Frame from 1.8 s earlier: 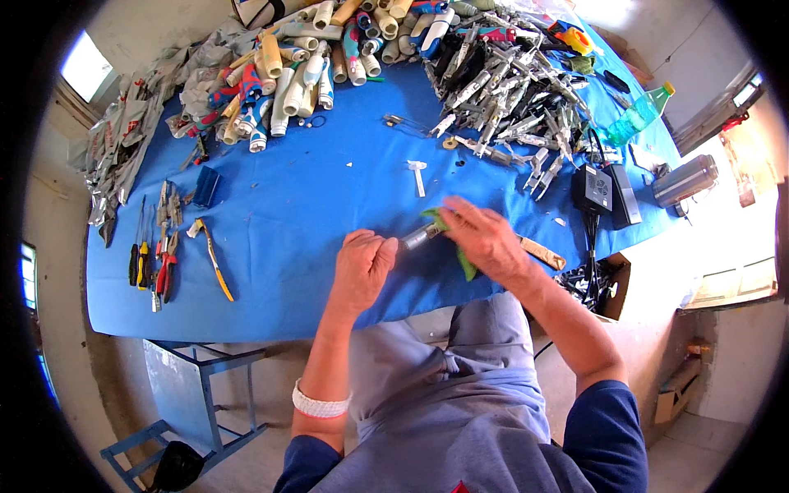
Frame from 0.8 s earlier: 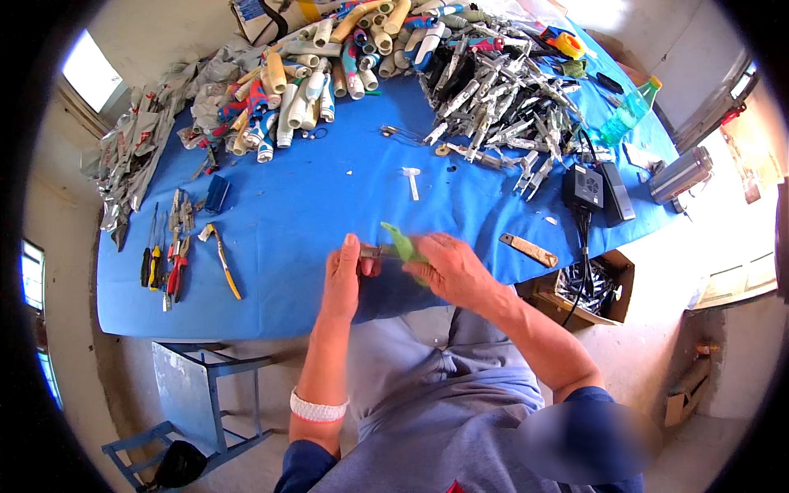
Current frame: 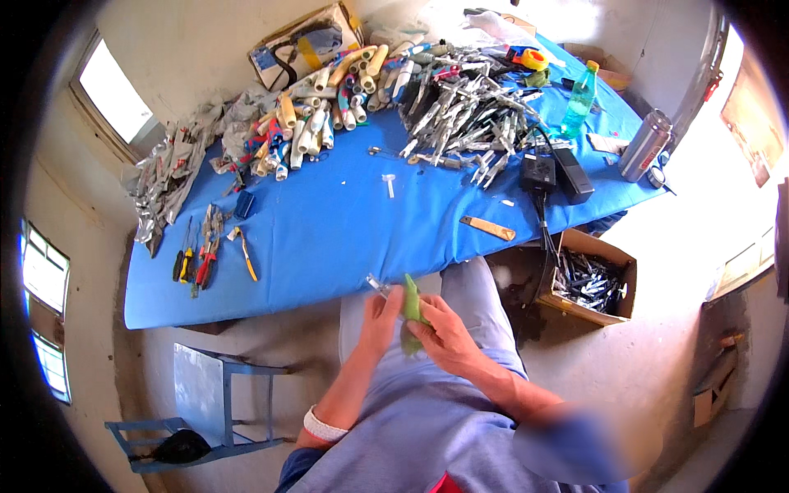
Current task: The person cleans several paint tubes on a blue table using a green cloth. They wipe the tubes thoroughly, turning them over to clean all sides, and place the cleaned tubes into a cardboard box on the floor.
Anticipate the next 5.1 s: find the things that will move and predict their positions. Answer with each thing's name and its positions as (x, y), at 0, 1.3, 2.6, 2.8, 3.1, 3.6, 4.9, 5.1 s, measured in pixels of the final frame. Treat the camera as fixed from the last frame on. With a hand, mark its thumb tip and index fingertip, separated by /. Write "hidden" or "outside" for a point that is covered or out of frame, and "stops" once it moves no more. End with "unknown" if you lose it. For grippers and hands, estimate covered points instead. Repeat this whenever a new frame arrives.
green cloth: (411, 311) (420, 347) (434, 328) (424, 336) (424, 345) (433, 359) (456, 285) (454, 291)
silver metallic tube: (387, 293) (393, 310) (403, 307) (400, 308) (403, 307) (402, 314) (447, 312) (445, 307)
left hand: (400, 289)/(411, 299) (398, 297)/(408, 317) (408, 297)/(425, 314) (408, 294)/(419, 324) (409, 296)/(422, 324) (411, 304)/(415, 328) (458, 340)/(450, 364) (456, 336)/(445, 364)
right hand: (413, 325)/(409, 306) (414, 350)/(416, 336) (430, 336)/(414, 314) (430, 332)/(414, 316) (426, 336)/(423, 322) (426, 352)/(423, 354) (460, 277)/(447, 264) (456, 283)/(443, 268)

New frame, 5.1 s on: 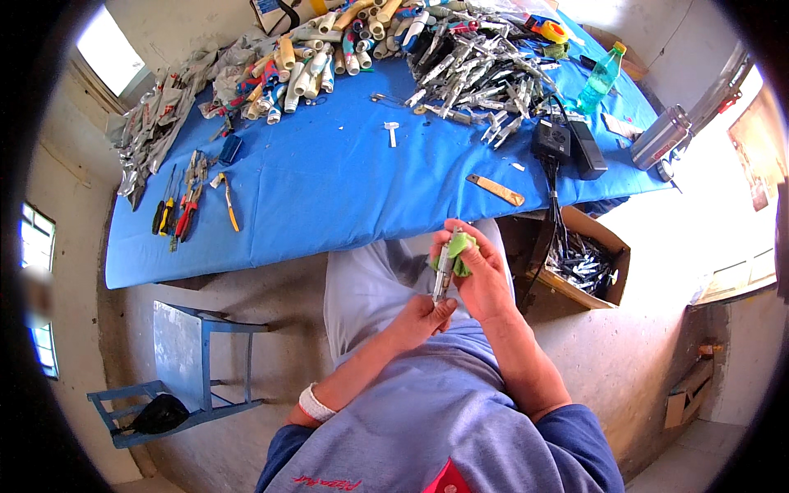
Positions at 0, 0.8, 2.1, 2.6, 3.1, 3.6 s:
green cloth: (457, 251) (443, 277) (485, 248) (473, 252) (476, 260) (467, 267)
silver metallic tube: (444, 269) (444, 255) (445, 274) (449, 284) (442, 281) (442, 285)
left hand: (454, 302)/(439, 330) (422, 284)/(430, 315) (440, 292)/(422, 315) (452, 310)/(439, 326) stops
right hand: (461, 243)/(447, 225) (449, 278)/(433, 243) (493, 236)/(479, 228) (477, 244)/(462, 233) (485, 249)/(456, 237) (472, 259)/(450, 251)

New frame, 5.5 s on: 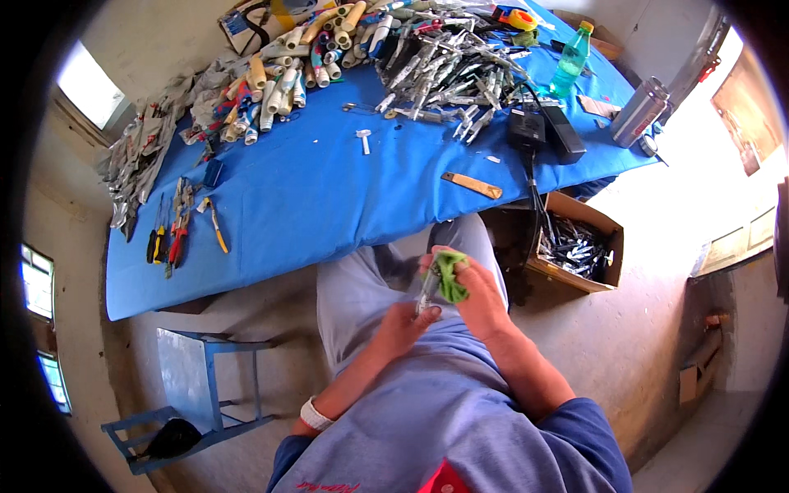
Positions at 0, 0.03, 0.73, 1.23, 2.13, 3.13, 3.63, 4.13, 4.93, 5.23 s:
green cloth: (450, 275) (446, 276) (427, 285) (648, 234) (516, 141) (448, 162) (466, 162) (407, 155) (338, 206) (334, 199)
silver metallic tube: (428, 287) (427, 289) (422, 278) (621, 236) hidden hidden hidden hidden hidden hidden
small white plastic piece: (461, 131) (461, 131) (461, 131) (461, 131) (461, 131) (446, 145) (423, 157) hidden hidden hidden
left hand: (439, 310)/(426, 327) (436, 310)/(425, 327) (432, 316)/(421, 331) (426, 309)/(413, 328) (387, 242)/(367, 258) (344, 208)/(339, 237) (345, 210)/(341, 239) (346, 207)/(342, 235) (343, 214)/(354, 222) (334, 210)/(349, 225)
right hand: (459, 262)/(432, 254) (453, 266)/(430, 257) (436, 286)/(438, 262) (651, 235)/(648, 229) (514, 134)/(509, 137) (458, 170)/(447, 155) (465, 167)/(462, 155) (409, 165)/(411, 145) (351, 200)/(335, 200) (340, 216)/(341, 189)

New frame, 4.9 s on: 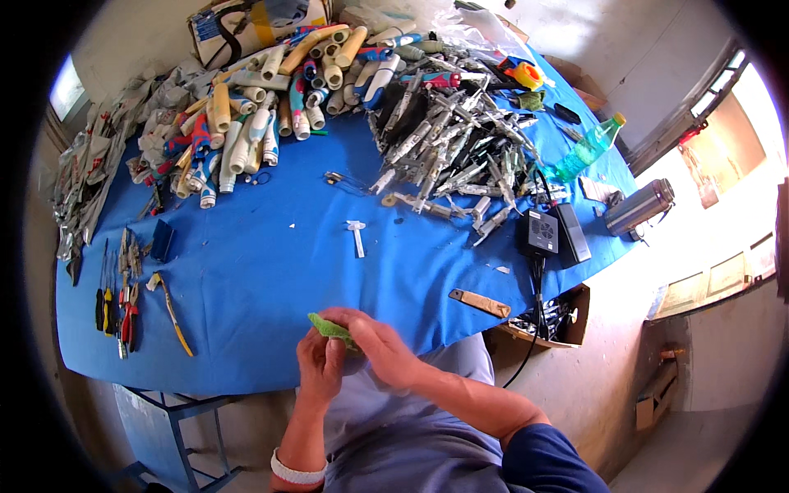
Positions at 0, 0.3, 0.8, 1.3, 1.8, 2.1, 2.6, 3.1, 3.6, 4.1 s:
green cloth: (332, 329) (327, 321) (334, 330) (336, 329) (367, 325) (373, 326) (376, 324) (375, 325) (411, 290) (358, 334)
small white plastic piece: hidden hidden (338, 332) (336, 330) (343, 328) (354, 331) (358, 328) (356, 333) (359, 330) (352, 338)
left hand: (338, 336)/(346, 336) (328, 333)/(340, 339) (328, 334)/(338, 347) (323, 333)/(338, 348) (338, 334)/(334, 358) (350, 340)/(337, 356) (352, 339)/(346, 349) (336, 331)/(345, 347) (339, 330)/(346, 348) (341, 329)/(347, 339)
right hand: (350, 327)/(326, 317) (336, 344)/(335, 309) (348, 323)/(332, 320) (345, 326)/(331, 322) (363, 333)/(353, 318) (368, 329)/(359, 315) (370, 326)/(362, 319) (366, 333)/(356, 316) (407, 293)/(400, 280) (363, 337)/(354, 323)

